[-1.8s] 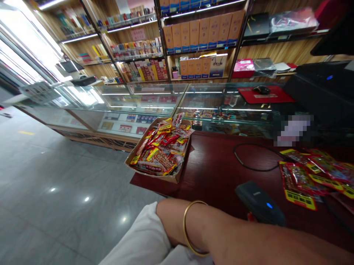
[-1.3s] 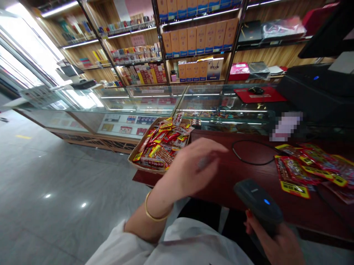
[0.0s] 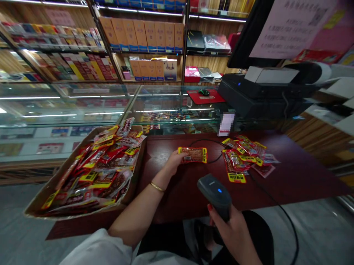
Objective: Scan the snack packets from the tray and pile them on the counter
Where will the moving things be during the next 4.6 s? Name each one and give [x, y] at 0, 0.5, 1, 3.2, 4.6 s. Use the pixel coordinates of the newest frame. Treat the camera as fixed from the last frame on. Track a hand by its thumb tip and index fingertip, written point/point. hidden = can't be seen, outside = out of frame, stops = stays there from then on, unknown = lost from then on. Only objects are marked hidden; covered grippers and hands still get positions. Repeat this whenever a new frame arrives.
handheld barcode scanner: [215, 194] [211, 188] [215, 193] hidden [212, 216]
long yellow-ended snack packet: [193, 155] [192, 153] [192, 152] [244, 155] [244, 155]
small clear snack packet: hidden hidden hidden [105, 173] [180, 175]
left hand: [190, 154]/[191, 151] [185, 150]/[188, 148] [184, 148]/[188, 148] [116, 175]/[114, 168] [184, 170]/[192, 171]
right hand: [210, 206]/[212, 213] [205, 197]/[208, 206] [209, 205]/[211, 218] unknown

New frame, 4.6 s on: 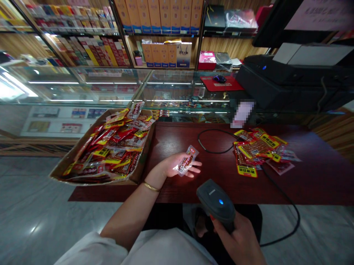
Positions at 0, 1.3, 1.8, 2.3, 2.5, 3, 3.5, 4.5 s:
handheld barcode scanner: [216, 202] hidden hidden [226, 201] [228, 201] [225, 201] [226, 202] [215, 203]
small clear snack packet: [186, 161] [237, 165] stops
long yellow-ended snack packet: hidden hidden [108, 164] [144, 154] [183, 152] [191, 172] [193, 170] [189, 160]
left hand: [191, 156]/[198, 158] [213, 161]/[215, 146] [111, 165]/[111, 159] [108, 142]/[110, 139] [170, 143]/[171, 145] [172, 159]/[179, 159] [186, 176]/[188, 159] [180, 158]/[178, 152]

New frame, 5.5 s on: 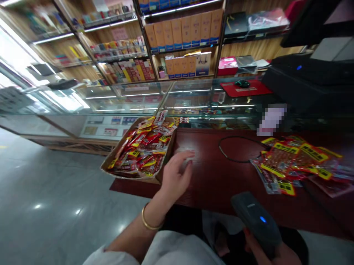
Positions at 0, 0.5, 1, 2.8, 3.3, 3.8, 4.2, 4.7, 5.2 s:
handheld barcode scanner: hidden hidden hidden [265, 227] [255, 219] [247, 213] [252, 216] [241, 209] [233, 210]
small clear snack packet: hidden hidden [180, 155] [249, 146] stops
small clear snack packet: hidden hidden hidden hidden [142, 156] [160, 140] [210, 163] [209, 166] [208, 166]
left hand: [187, 162]/[193, 156] [151, 156]/[153, 147] [174, 153]/[178, 157] [242, 155]/[242, 142] [145, 156]/[147, 151] [148, 145]/[147, 143] [203, 164]/[203, 166] [200, 169]/[204, 160] [198, 170]/[203, 160]

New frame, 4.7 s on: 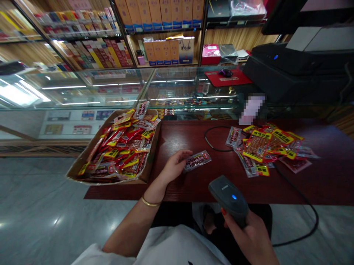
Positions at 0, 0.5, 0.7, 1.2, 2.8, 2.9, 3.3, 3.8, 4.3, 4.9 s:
handheld barcode scanner: [228, 198] [221, 201] [222, 200] [225, 202] hidden hidden [232, 203] [228, 200] stops
small clear snack packet: [197, 160] [196, 160] [198, 160] [202, 159] [238, 142] stops
short orange-and-yellow snack packet: hidden hidden hidden hidden [127, 157] [133, 152] [188, 150] [194, 161] [190, 156] [191, 154]
left hand: [188, 163]/[192, 154] [187, 165]/[191, 154] [188, 164]/[191, 155] [190, 164]/[193, 155] [115, 153]/[117, 150] [113, 148]/[111, 144] [180, 149]/[177, 146] [180, 158]/[186, 158] [182, 157]/[185, 153] [183, 157]/[185, 152]
right hand: [224, 212]/[227, 222] [218, 214]/[218, 220] [220, 213]/[217, 215] [221, 215]/[220, 229] unknown

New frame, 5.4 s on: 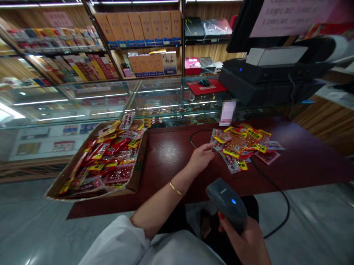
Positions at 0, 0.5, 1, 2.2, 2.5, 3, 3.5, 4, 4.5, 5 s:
handheld barcode scanner: [227, 202] [216, 196] [219, 197] [215, 194] [215, 194] [224, 201] [204, 183] [220, 190] [256, 203] [242, 198]
square red snack packet: [118, 175] [120, 173] [116, 160] [180, 155] [180, 155] [181, 155] [182, 156] [188, 153] [260, 153] [270, 162]
left hand: [218, 154]/[218, 146] [120, 176]/[126, 166] [115, 162]/[120, 166] [181, 157]/[180, 154] [181, 157]/[180, 154] [181, 157]/[180, 154] [182, 158]/[182, 155] [189, 154]/[188, 151] [260, 156]/[264, 155] [181, 156]/[187, 151]
right hand: [223, 214]/[223, 225] [208, 212]/[212, 221] [212, 213]/[215, 221] [209, 205]/[213, 219] [210, 204]/[213, 219] [216, 213]/[220, 228] [200, 193]/[202, 198] [214, 201]/[213, 200] [249, 214]/[247, 219] [232, 213]/[232, 212]

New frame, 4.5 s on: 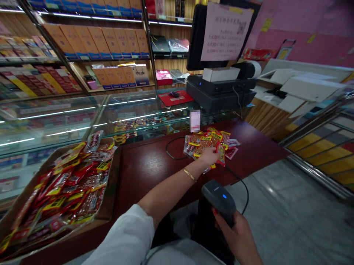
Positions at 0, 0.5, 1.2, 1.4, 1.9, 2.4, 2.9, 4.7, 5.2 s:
handheld barcode scanner: [219, 198] [210, 197] [196, 181] [195, 181] [191, 180] [190, 185] [188, 188] [178, 184] [174, 188]
square red snack packet: [221, 153] [229, 159] stops
small square red snack packet: hidden hidden [55, 190] [56, 196] [144, 168] [147, 171] [146, 169] [219, 155] [219, 155]
left hand: [220, 156]/[222, 155] [150, 173]/[156, 167] [59, 191]/[51, 180] [61, 190]/[56, 190] [142, 163]/[143, 160] [148, 167]/[152, 163] [150, 167]/[151, 161] [86, 187]/[74, 176] [65, 193]/[62, 191]
right hand: [214, 209]/[215, 214] [203, 213]/[205, 212] [192, 194]/[195, 191] [191, 195]/[194, 193] [187, 192]/[189, 191] [187, 198]/[189, 199] [185, 201]/[189, 205] [178, 196]/[177, 194] [174, 200]/[173, 199]

